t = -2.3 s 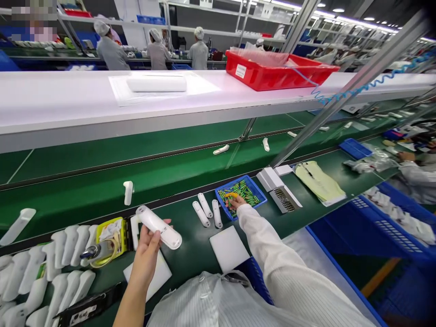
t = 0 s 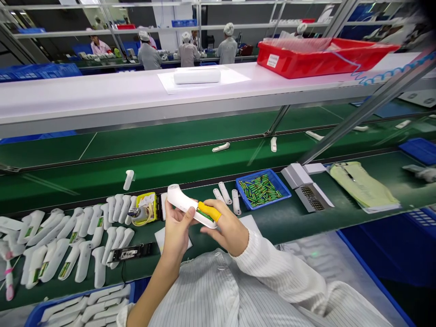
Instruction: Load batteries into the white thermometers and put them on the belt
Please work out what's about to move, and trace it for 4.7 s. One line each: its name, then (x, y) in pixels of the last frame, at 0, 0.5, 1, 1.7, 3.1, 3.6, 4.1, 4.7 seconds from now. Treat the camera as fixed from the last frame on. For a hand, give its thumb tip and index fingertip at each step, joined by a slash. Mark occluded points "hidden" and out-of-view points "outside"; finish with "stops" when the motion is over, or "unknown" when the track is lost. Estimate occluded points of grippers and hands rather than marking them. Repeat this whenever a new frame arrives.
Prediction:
white thermometer: (191, 206) (193, 205) (194, 206) (191, 183) (122, 172) stops
white thermometer: (221, 146) (221, 146) (221, 146) (221, 146) (209, 131) (213, 95) hidden hidden
pair of green batteries: hidden hidden hidden hidden (249, 185) (218, 191) (203, 219) (200, 216)
left hand: (195, 206)/(180, 194) (188, 201)/(188, 188) (188, 207)/(196, 197) (194, 178)/(192, 178) (201, 170)/(198, 171) (192, 184)/(190, 176) (190, 208)/(176, 181) (183, 206)/(166, 180)
right hand: (201, 225)/(197, 208) (207, 217)/(201, 209) (207, 213)/(202, 218) (237, 194)/(235, 194) (251, 183)/(251, 187) (226, 191)/(222, 198) (198, 229)/(205, 223) (222, 204)/(215, 207)

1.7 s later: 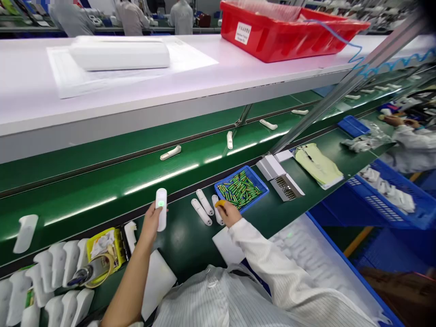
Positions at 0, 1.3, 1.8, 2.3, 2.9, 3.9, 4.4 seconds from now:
white thermometer: (161, 209) (36, 228) stops
white thermometer: (171, 153) (162, 183) (156, 268) outside outside outside (157, 315)
pair of green batteries: hidden (229, 190) (194, 251) outside outside outside (188, 325)
left hand: (162, 203)/(162, 199) (171, 186)/(168, 187) (155, 245)/(152, 219) outside/(118, 264) outside/(99, 270) outside/(132, 267) (156, 320)/(123, 267)
right hand: (218, 208)/(216, 207) (230, 189)/(231, 191) (207, 256)/(202, 255) outside/(183, 321) (205, 322)/(194, 300) outside/(189, 293) outside/(172, 314)

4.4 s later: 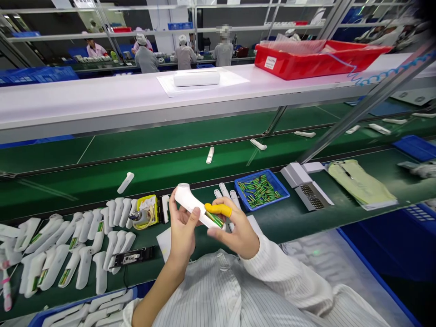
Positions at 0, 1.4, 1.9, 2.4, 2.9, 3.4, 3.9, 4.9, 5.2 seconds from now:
white thermometer: (198, 208) (182, 175) (132, 175) stops
white thermometer: (211, 154) (211, 154) (211, 154) (200, 130) (200, 149) (195, 198) (186, 201) (194, 194) (197, 190)
pair of green batteries: hidden hidden hidden hidden (217, 193) (208, 219) (208, 218) hidden hidden
left hand: (199, 206)/(179, 188) (184, 180)/(181, 176) (189, 162)/(187, 159) (195, 166)/(193, 164) (194, 187)/(189, 177) (198, 215)/(180, 184) (195, 213)/(175, 187) (191, 205)/(195, 193) (190, 198)/(196, 190)
right hand: (207, 227)/(206, 211) (249, 197)/(251, 195) (248, 199)/(250, 198) unknown

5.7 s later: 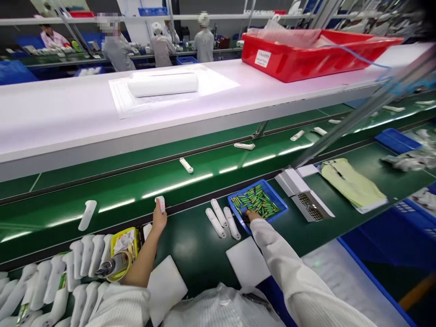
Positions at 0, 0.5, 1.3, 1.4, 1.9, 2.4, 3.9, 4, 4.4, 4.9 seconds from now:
white thermometer: (161, 204) (84, 219) stops
white thermometer: (186, 165) (186, 165) (163, 205) (157, 232) (154, 305) outside outside outside (174, 303) (172, 201)
pair of green batteries: hidden hidden (242, 209) (236, 216) (195, 290) outside hidden hidden hidden hidden
left hand: (166, 210)/(157, 198) (181, 180)/(181, 171) (154, 208)/(151, 201) (143, 218)/(149, 209) (140, 253)/(148, 233) (121, 295)/(132, 260) (161, 310)/(159, 259) (161, 314)/(164, 260) (162, 277)/(179, 248) (173, 205)/(171, 198)

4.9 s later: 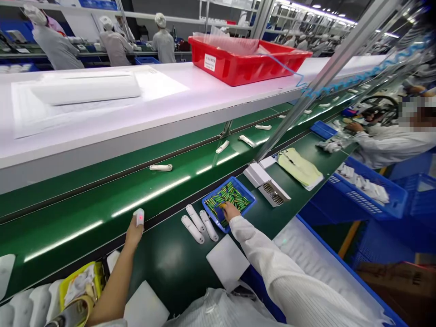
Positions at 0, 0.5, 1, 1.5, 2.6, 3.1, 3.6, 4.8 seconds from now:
white thermometer: (139, 218) (114, 210) stops
white thermometer: (161, 167) (161, 167) (154, 175) (145, 191) outside outside outside (146, 244)
pair of green batteries: hidden hidden (217, 205) (224, 204) outside outside outside hidden
left hand: (142, 222)/(140, 214) (150, 187)/(150, 179) (154, 177)/(151, 174) (148, 191)/(146, 190) outside outside outside (136, 240)/(150, 232)
right hand: (218, 210)/(218, 205) (219, 205)/(216, 204) (220, 207)/(217, 208) (225, 203)/(225, 202) outside outside outside (194, 239)/(192, 239)

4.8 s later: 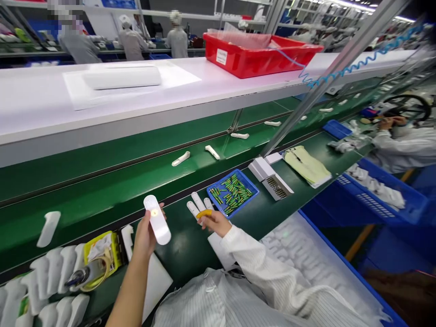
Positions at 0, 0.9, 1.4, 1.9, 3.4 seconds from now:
white thermometer: (157, 220) (126, 199) stops
white thermometer: (181, 159) (172, 162) (165, 170) (151, 227) (144, 305)
pair of green batteries: hidden (222, 195) (213, 187) (184, 236) hidden
left hand: (151, 210)/(161, 207) (172, 166)/(170, 162) (173, 180)/(171, 178) (157, 224)/(147, 201) (155, 263)/(155, 238)
right hand: (199, 216)/(197, 218) (221, 195)/(221, 192) (214, 186)/(219, 193) (190, 250)/(186, 249) (182, 277)/(177, 256)

